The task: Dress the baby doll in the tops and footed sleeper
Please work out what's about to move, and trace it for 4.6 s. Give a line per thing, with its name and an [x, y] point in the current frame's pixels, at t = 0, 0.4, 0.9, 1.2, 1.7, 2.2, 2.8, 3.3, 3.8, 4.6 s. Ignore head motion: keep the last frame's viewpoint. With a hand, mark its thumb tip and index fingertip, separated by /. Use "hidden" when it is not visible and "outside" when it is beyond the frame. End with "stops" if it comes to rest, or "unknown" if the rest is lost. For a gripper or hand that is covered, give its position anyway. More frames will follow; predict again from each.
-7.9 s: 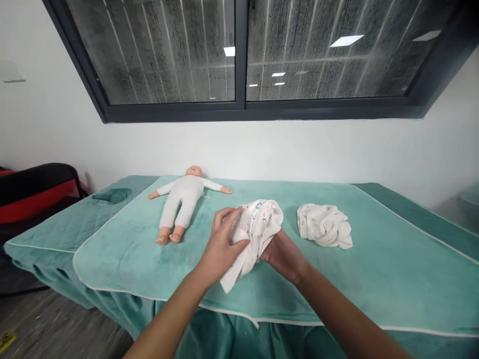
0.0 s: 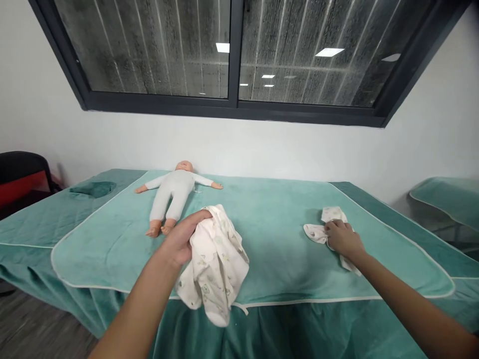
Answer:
white long-sleeved baby top: [215, 264] [238, 248] [242, 252] [242, 284] [259, 282] [251, 259] [251, 247] [245, 230] [241, 230] [240, 219]
left hand: [216, 216]/[210, 223] [222, 211]/[226, 214] [226, 228]/[229, 219] [250, 256]/[254, 248] [257, 266]/[257, 275] [231, 234]/[223, 245] [200, 224]/[203, 214] [213, 200]/[205, 199] [231, 210]/[230, 207] [234, 211]/[231, 203]
right hand: [331, 234]/[326, 230] [269, 236]/[270, 239] [268, 216]/[257, 214] [264, 224]/[252, 226] [280, 214]/[270, 212] [292, 219]/[286, 216] [298, 218]/[290, 215] [276, 198]/[278, 197] [248, 209]/[247, 203] [245, 211]/[244, 205]

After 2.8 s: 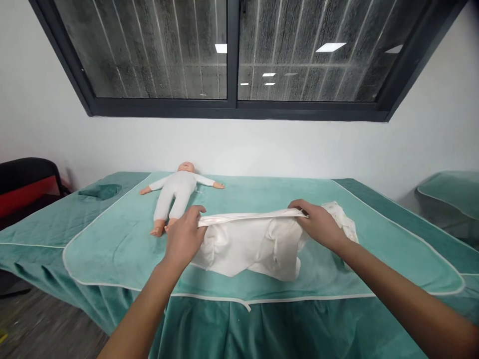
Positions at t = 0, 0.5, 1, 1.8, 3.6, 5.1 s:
white long-sleeved baby top: [251, 243] [247, 228] [243, 228] [242, 217] stops
left hand: [202, 222]/[204, 212] [214, 199]/[207, 198] [232, 209]/[232, 205] [236, 209]/[233, 202] [199, 218]/[198, 217] [202, 223]/[205, 219]
right hand: [297, 214]/[290, 212] [277, 196]/[279, 195] [250, 207]/[249, 202] [246, 209]/[245, 203] [302, 203]/[302, 198] [223, 216]/[226, 207]

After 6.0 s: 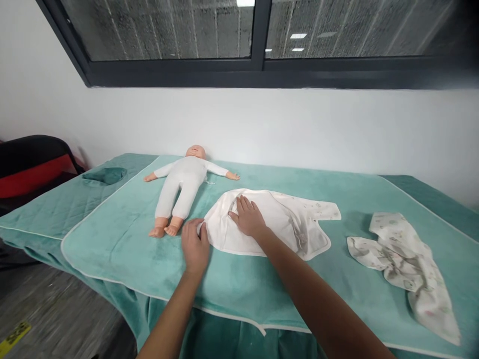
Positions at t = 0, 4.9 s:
white long-sleeved baby top: [263, 222] [274, 223]
left hand: [205, 225]/[205, 222] [236, 220]/[237, 225]
right hand: [231, 213]/[239, 198] [243, 212]/[241, 200]

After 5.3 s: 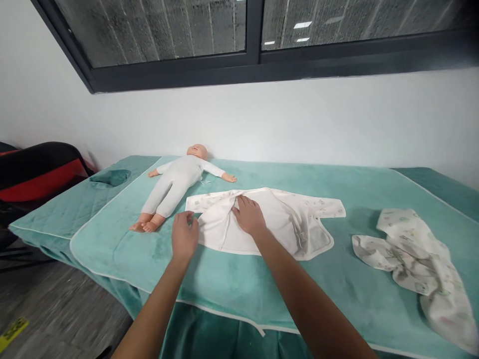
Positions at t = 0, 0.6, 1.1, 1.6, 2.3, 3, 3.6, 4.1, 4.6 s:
baby doll: [183, 174] [183, 174] [183, 174] [183, 174] [183, 174] [183, 174] [183, 174] [182, 176] [202, 176]
white long-sleeved baby top: [266, 222] [264, 222] [266, 221] [263, 222] [256, 227] stops
left hand: [194, 220]/[193, 215] [230, 203]/[224, 207] [228, 197]/[232, 193] [241, 219]/[243, 206] [249, 220]/[245, 209] [250, 223]/[244, 209] [159, 190]/[157, 184] [165, 176]/[172, 182] [184, 175]/[193, 178]
right hand: [235, 207]/[237, 197] [237, 206]/[236, 202] [238, 206]/[236, 198] [245, 204]/[245, 196] [265, 202]/[266, 192] [264, 208]/[263, 200] [217, 177]/[221, 171] [189, 157]/[195, 160] [206, 150]/[211, 156]

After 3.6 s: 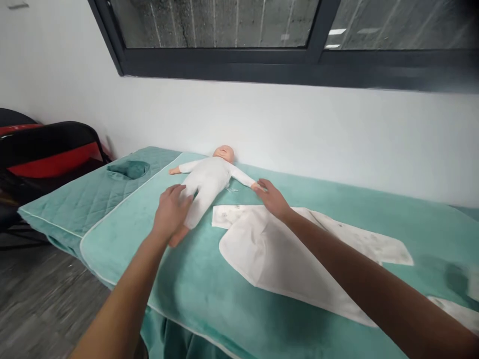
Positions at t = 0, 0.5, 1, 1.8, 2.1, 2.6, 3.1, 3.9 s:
baby doll: [209, 177] [210, 178] [240, 184] [319, 251] [316, 253] [317, 253] [320, 256] [314, 254]
white long-sleeved baby top: [296, 257] [296, 257] [296, 257] [296, 257] [296, 257] [267, 252] stops
left hand: [193, 196]/[188, 187] [197, 178]/[200, 185] [229, 185]/[232, 186] [326, 271]/[307, 253] [302, 259]/[296, 253] [270, 233]/[267, 221] [250, 215]/[251, 213] [259, 218]/[259, 220]
right hand: [256, 188]/[258, 181] [220, 158]/[224, 161] [247, 155]/[249, 162] [317, 199]/[318, 190] [280, 205]/[277, 197] [262, 208]/[262, 203] [264, 212]/[271, 215] [266, 215]/[264, 205]

